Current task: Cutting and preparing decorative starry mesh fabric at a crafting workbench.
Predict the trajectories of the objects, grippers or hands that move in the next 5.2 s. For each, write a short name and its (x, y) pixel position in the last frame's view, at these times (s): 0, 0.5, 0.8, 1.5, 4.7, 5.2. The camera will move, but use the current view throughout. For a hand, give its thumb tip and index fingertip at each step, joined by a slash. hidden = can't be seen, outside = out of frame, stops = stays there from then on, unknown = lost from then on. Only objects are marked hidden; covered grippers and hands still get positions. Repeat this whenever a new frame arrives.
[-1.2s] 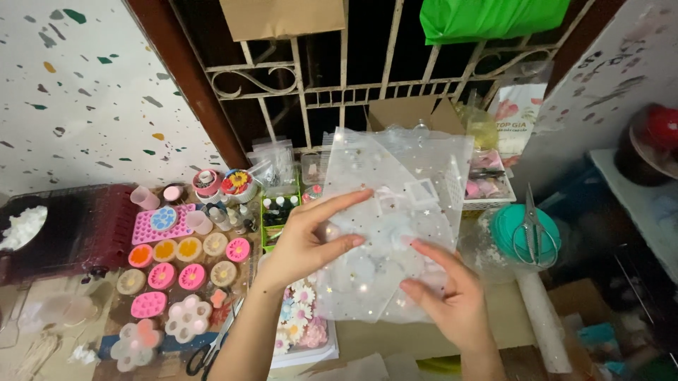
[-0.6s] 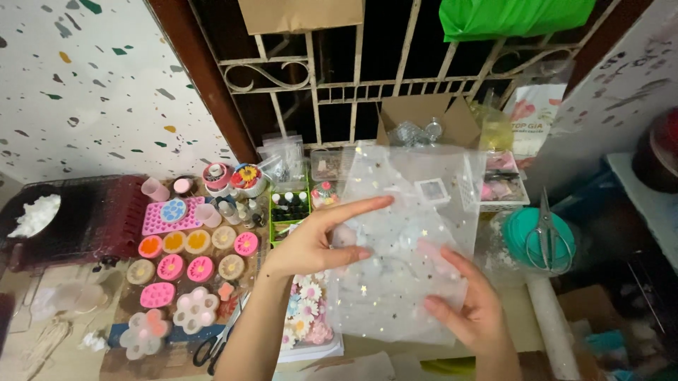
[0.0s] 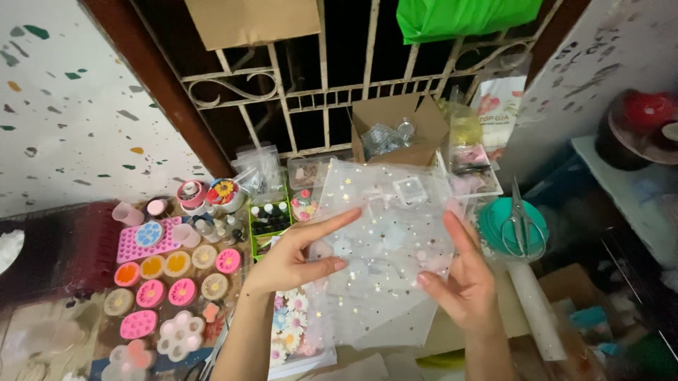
sheer white starry mesh fabric: (383, 250) (390, 254) (389, 248) (364, 217) (296, 223) (307, 219)
large silver metal scissors: (519, 217) (519, 217) (519, 217) (515, 198) hidden hidden
left hand: (339, 267)/(352, 211) (352, 255)/(362, 216) (350, 233)/(354, 190) (338, 238)/(338, 188) (266, 265)/(255, 204) (275, 259)/(269, 197)
right hand: (423, 276)/(446, 218) (434, 274)/(449, 219) (437, 265)/(454, 207) (490, 215)/(497, 203) unknown

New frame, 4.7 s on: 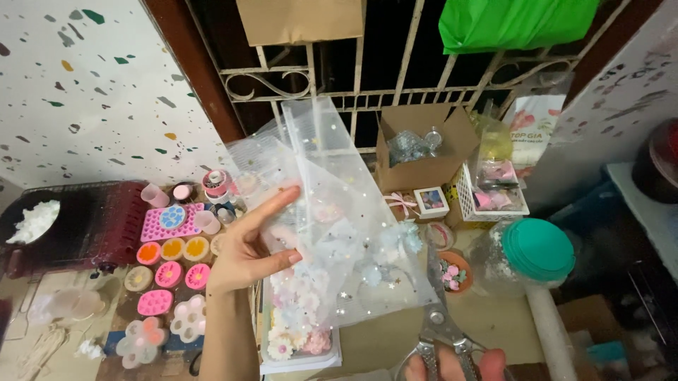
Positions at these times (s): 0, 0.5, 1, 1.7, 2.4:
sheer white starry mesh fabric: (331, 222) (342, 219) (347, 226) (366, 247) (378, 288)
large silver metal scissors: hidden hidden (438, 316) (452, 307) (475, 286)
left hand: (296, 259)/(294, 199) (306, 255)/(308, 193) (308, 263)/(315, 202) (318, 272)/(339, 213) (335, 305)/(366, 257)

